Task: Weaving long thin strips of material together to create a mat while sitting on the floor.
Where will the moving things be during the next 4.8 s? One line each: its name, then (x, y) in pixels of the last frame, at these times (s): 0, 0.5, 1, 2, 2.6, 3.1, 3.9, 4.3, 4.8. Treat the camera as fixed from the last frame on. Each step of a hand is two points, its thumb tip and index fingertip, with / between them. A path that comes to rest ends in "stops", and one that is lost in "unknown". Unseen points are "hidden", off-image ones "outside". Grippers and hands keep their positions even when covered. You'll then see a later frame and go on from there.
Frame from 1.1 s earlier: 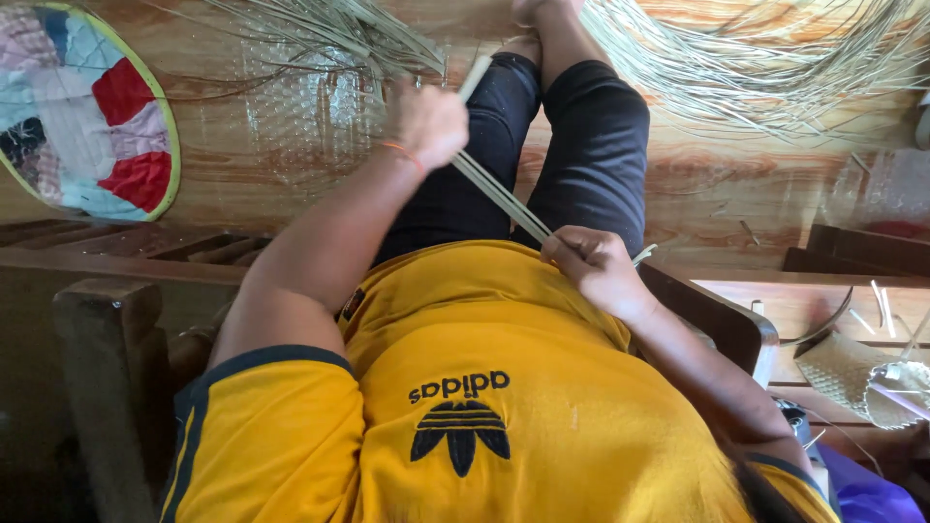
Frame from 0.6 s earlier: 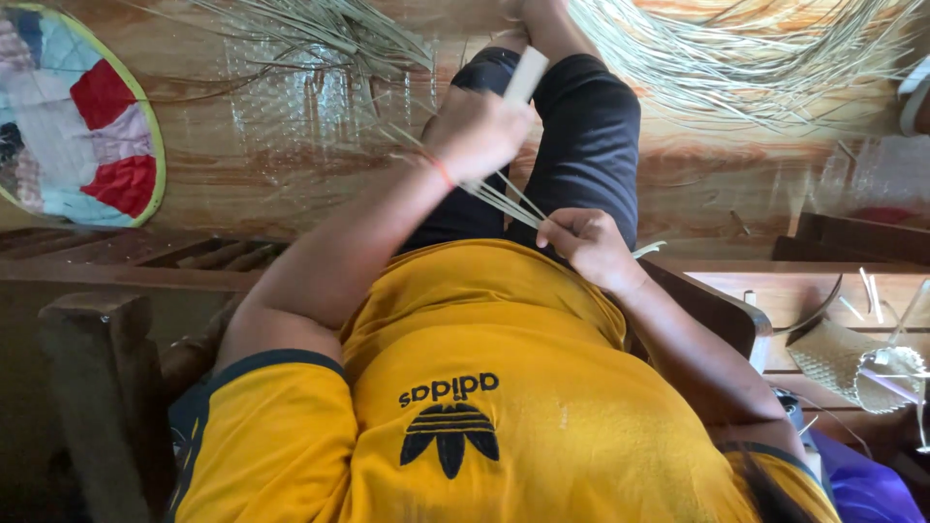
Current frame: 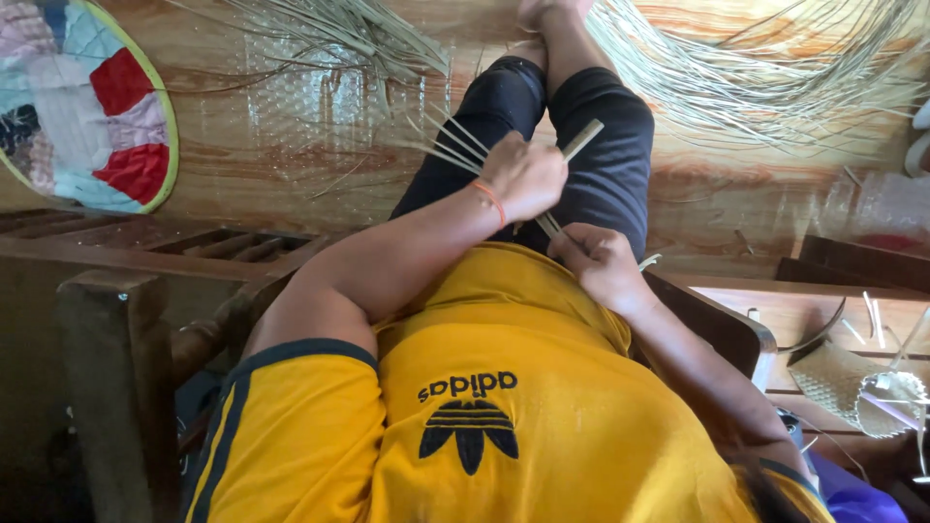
flat pale bamboo scraper: (549, 164) (479, 84) (556, 116) (459, 85) (527, 144) (401, 40) (454, 109) (521, 162) (514, 151)
small bunch of thin pale green strips: (546, 222) (589, 203) (579, 168) (570, 169) (567, 165) (558, 181) (566, 175) (572, 167) (563, 167)
left hand: (564, 168)/(547, 178) (486, 81)/(466, 95) (575, 101)/(552, 128) (475, 83)/(463, 103) (581, 143)/(558, 182) (441, 22)/(437, 27) (502, 111)/(498, 114) (561, 162)/(556, 163) (557, 151)/(556, 152)
right hand: (561, 241)/(552, 259) (656, 252)/(639, 258) (567, 175)/(558, 164) (572, 175)/(559, 186) (568, 169)/(554, 184) (563, 187)/(554, 205) (568, 175)/(554, 187) (573, 168)/(557, 182) (563, 170)/(546, 187)

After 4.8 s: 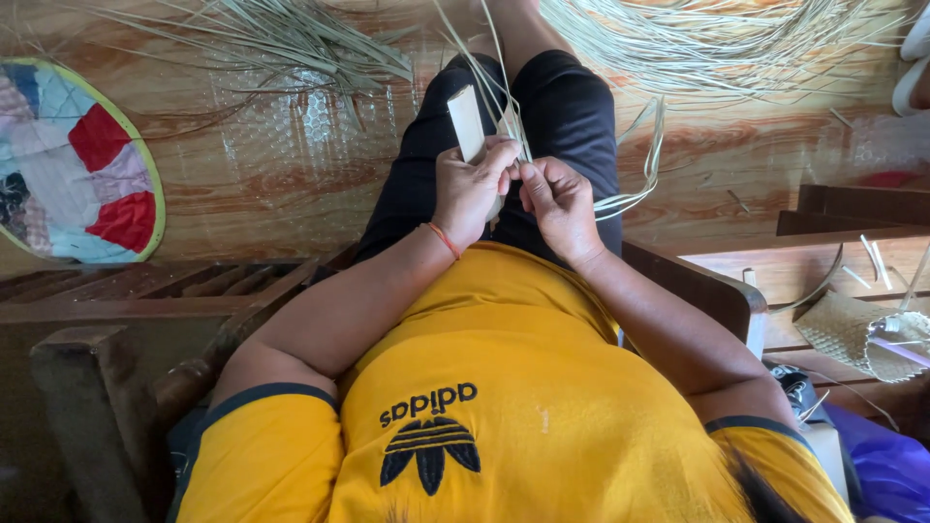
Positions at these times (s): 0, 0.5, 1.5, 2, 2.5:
flat pale bamboo scraper: (475, 151) (453, 121) (175, 49) (327, 110) (485, 173)
small bunch of thin pale green strips: (526, 160) (511, 173) (519, 239) (553, 228) (545, 192)
left hand: (517, 145)/(517, 147) (492, 109)/(492, 114) (212, 30)/(210, 45) (9, 39)/(26, 56) (518, 169)/(518, 185)
right hand: (526, 164)/(512, 182) (512, 178)/(499, 192) (529, 245)/(523, 259) (569, 235)/(563, 246) (552, 197)/(540, 194)

